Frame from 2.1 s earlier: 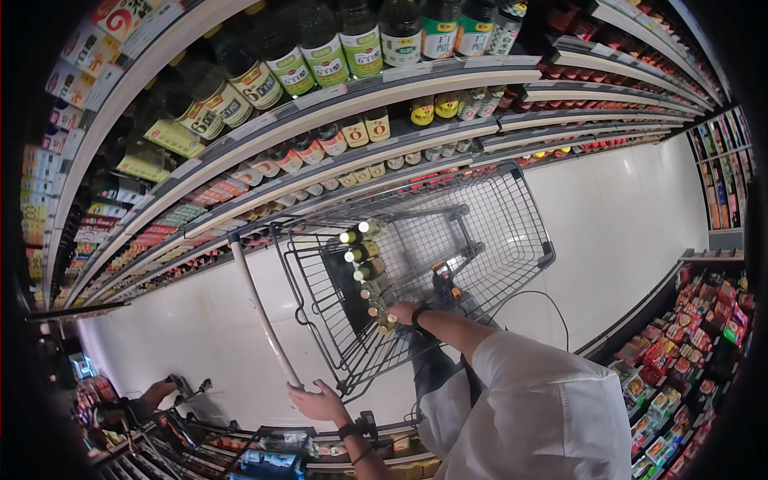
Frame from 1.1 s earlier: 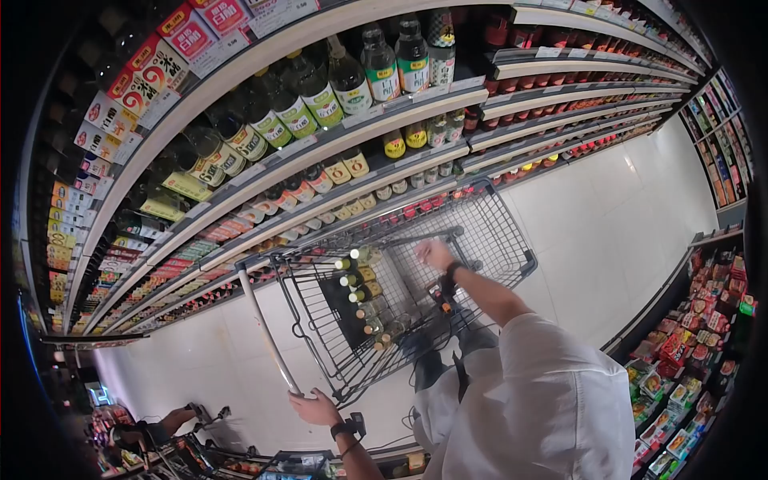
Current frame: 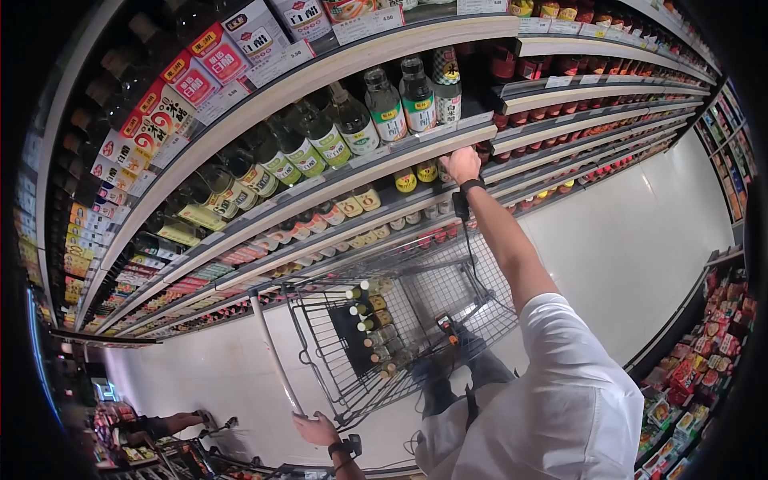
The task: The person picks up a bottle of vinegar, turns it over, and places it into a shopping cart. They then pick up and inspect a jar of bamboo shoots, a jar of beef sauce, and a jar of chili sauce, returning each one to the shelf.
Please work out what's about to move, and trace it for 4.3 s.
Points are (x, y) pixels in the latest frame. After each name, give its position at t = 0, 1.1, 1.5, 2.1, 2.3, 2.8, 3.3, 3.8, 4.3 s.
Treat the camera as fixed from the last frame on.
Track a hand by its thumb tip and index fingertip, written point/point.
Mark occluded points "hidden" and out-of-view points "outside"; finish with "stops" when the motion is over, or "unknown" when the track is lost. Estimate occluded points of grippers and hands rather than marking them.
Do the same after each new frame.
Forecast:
metal shopping cart: (402, 310) (420, 329) (420, 329) (420, 329) (420, 329) (420, 329) (397, 327) (380, 320) (376, 321)
rice vinegar bottle with checkered neck label: (450, 169) (466, 330) (477, 334) (484, 332) (489, 324) (477, 324) (414, 326) (389, 337) (390, 348)
left hand: (315, 418)/(294, 415) (488, 387)/(477, 353) (456, 367)/(503, 355) (472, 360)/(498, 351) (481, 361)/(485, 343) (465, 353)/(473, 343) (308, 402)/(286, 401) (306, 409)/(305, 410) (308, 407)/(309, 412)
right hand: (441, 156)/(453, 151) (468, 297)/(477, 304) (514, 294)/(477, 299) (523, 288)/(488, 306) (519, 269)/(489, 292) (493, 289)/(480, 300) (394, 329)/(404, 311) (377, 336)/(381, 324) (381, 349)/(383, 336)

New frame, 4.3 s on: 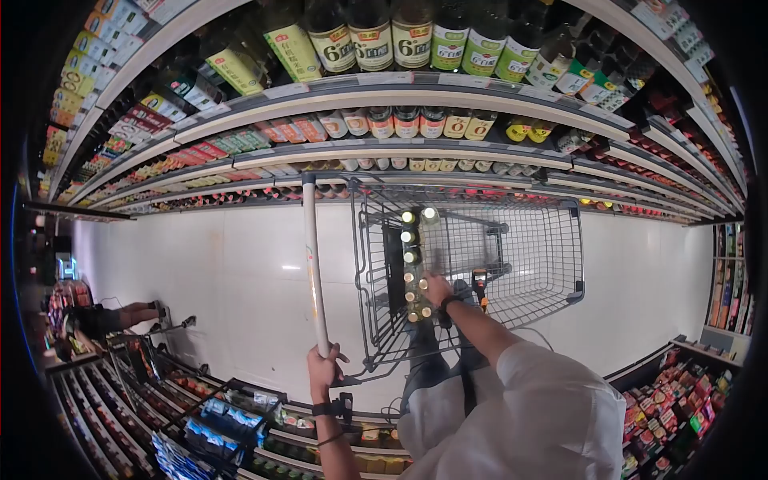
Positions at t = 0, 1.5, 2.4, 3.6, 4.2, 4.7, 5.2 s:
metal shopping cart: (454, 262) (471, 264) (459, 285) stops
right hand: (420, 290)/(425, 276) (509, 304)/(508, 299) (505, 327)/(505, 325) stops

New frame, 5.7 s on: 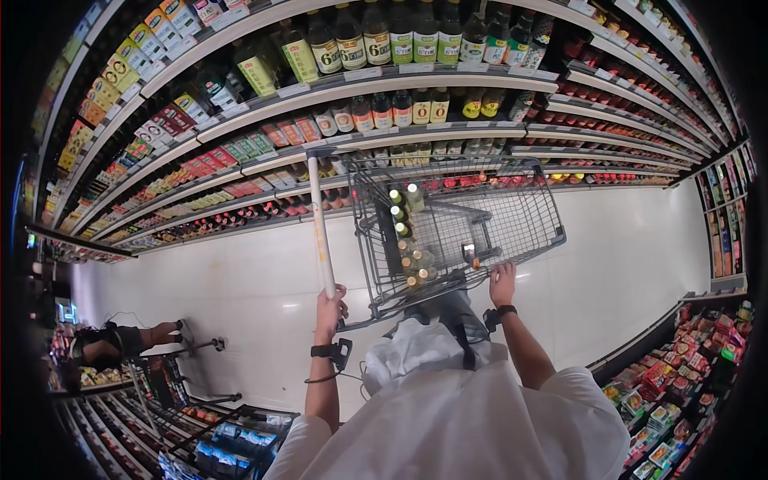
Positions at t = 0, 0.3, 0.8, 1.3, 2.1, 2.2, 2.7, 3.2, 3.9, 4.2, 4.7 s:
metal shopping cart: (442, 228) (441, 228) (442, 229) (440, 227) (434, 233) (431, 229) (428, 233) (427, 242) (426, 244) (428, 240) (436, 222)
white vinegar bottle with pale yellow label: hidden hidden hidden hidden (438, 149) (438, 149) (438, 149) (431, 156) (435, 151) (434, 147) (456, 143)
left hand: (342, 291)/(343, 290) (342, 290)/(344, 290) (342, 291)/(343, 291) (342, 292)/(343, 292) (332, 308)/(334, 300) (330, 308)/(332, 301) (325, 311)/(324, 307) (328, 309)/(320, 309) (324, 312)/(321, 312) (325, 312)/(320, 309) (327, 306)/(308, 290)
right hand: (493, 269)/(494, 269) (494, 269)/(493, 270) (494, 270)/(495, 270) (494, 271)/(493, 272) (485, 282)/(489, 279) (482, 253)/(486, 255) (437, 157)/(438, 155) (425, 154)/(426, 160) (433, 155)/(436, 149) (441, 153)/(435, 145) (467, 148)/(463, 136)

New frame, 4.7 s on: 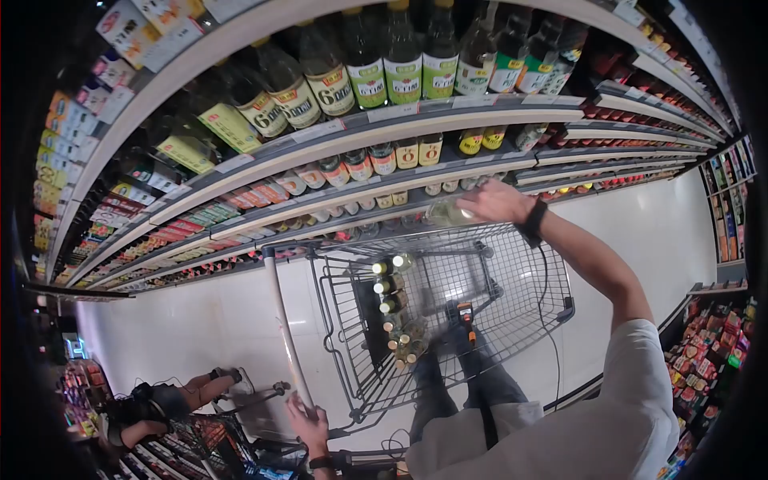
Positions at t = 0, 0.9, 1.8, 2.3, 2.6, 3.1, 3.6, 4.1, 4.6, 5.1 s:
metal shopping cart: (432, 302) (438, 366) (431, 317) (426, 304) (432, 296) (449, 300) (487, 299) (531, 294) (557, 286) (584, 286)
white vinegar bottle with pale yellow label: (454, 211) (468, 369) (434, 302) (418, 287) (411, 284) (563, 258) stops
left hand: (318, 410)/(296, 395) (445, 398)/(477, 393) (312, 376)/(290, 365) (314, 381)/(292, 363) (318, 380)/(296, 361) (334, 374)/(310, 352) (364, 365)/(341, 342) (420, 367)/(408, 340) (492, 378)/(492, 367) (540, 384)/(543, 377)
right hand: (468, 220)/(463, 202) (491, 355)/(498, 360) (434, 318)/(420, 300) (415, 281)/(409, 276) (406, 278)/(401, 273) (440, 295)/(447, 283) (528, 347)/(533, 339) (553, 342)/(558, 332) (580, 330)/(583, 321) (583, 342)/(593, 325)

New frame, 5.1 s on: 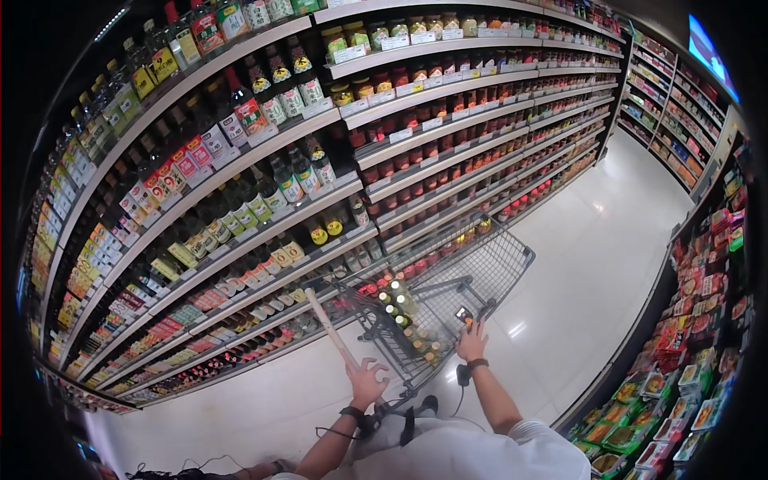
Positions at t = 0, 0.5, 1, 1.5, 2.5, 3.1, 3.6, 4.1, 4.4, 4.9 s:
metal shopping cart: (430, 298) (451, 290) (459, 286) (454, 285) (444, 264) (444, 264) (444, 264) (449, 269) (453, 262) (453, 262)
black and orange barcode scanner: (466, 318) (466, 318) (466, 318) (466, 318) (466, 318) (427, 306) (419, 303) (394, 313) (396, 320) (408, 299)
left hand: (386, 379)/(387, 373) (412, 369)/(408, 361) (388, 379)/(385, 362) (401, 398)/(396, 395) (402, 303)/(421, 315) (373, 327)/(398, 303) (382, 305)/(401, 294) (344, 300)/(359, 303) (350, 304)/(363, 309) (367, 288)/(379, 282)
right hand: (457, 344)/(464, 327) (478, 339)/(490, 335) (477, 330)/(478, 336) (473, 344)/(470, 344) (394, 324)/(395, 322) (308, 336)/(310, 333) (293, 330)/(301, 331) (386, 352)/(397, 347) (395, 366)/(414, 368) (409, 362)/(424, 372)

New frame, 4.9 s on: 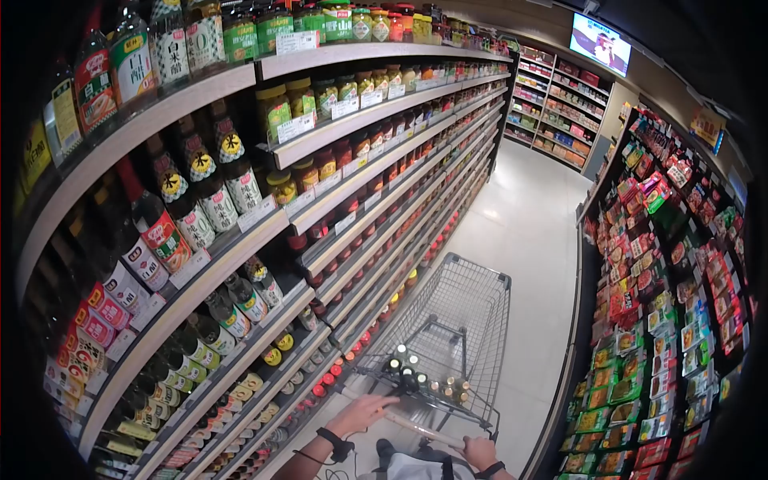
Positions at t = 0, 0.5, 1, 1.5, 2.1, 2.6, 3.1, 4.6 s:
metal shopping cart: (442, 343) (458, 327) (484, 304) (491, 284) (483, 261) (484, 250) (486, 246) (489, 241)
black and orange barcode scanner: (402, 390) (412, 371) (426, 347) (443, 313) (461, 294) (466, 284) (471, 272) (447, 265)
left hand: (387, 411)/(396, 399) (406, 387)/(412, 377) (441, 352)/(442, 340) (464, 319)/(461, 310) (466, 286)/(468, 279) (465, 271)/(466, 268) (464, 260)/(467, 259) (452, 271)/(452, 271)
right hand: (452, 448)/(468, 447) (473, 425)/(484, 421) (495, 388)/(503, 384) (504, 350)/(511, 348) (510, 323)/(513, 322) (512, 311)/(512, 314) (506, 305)/(509, 309) (510, 302)/(510, 302)

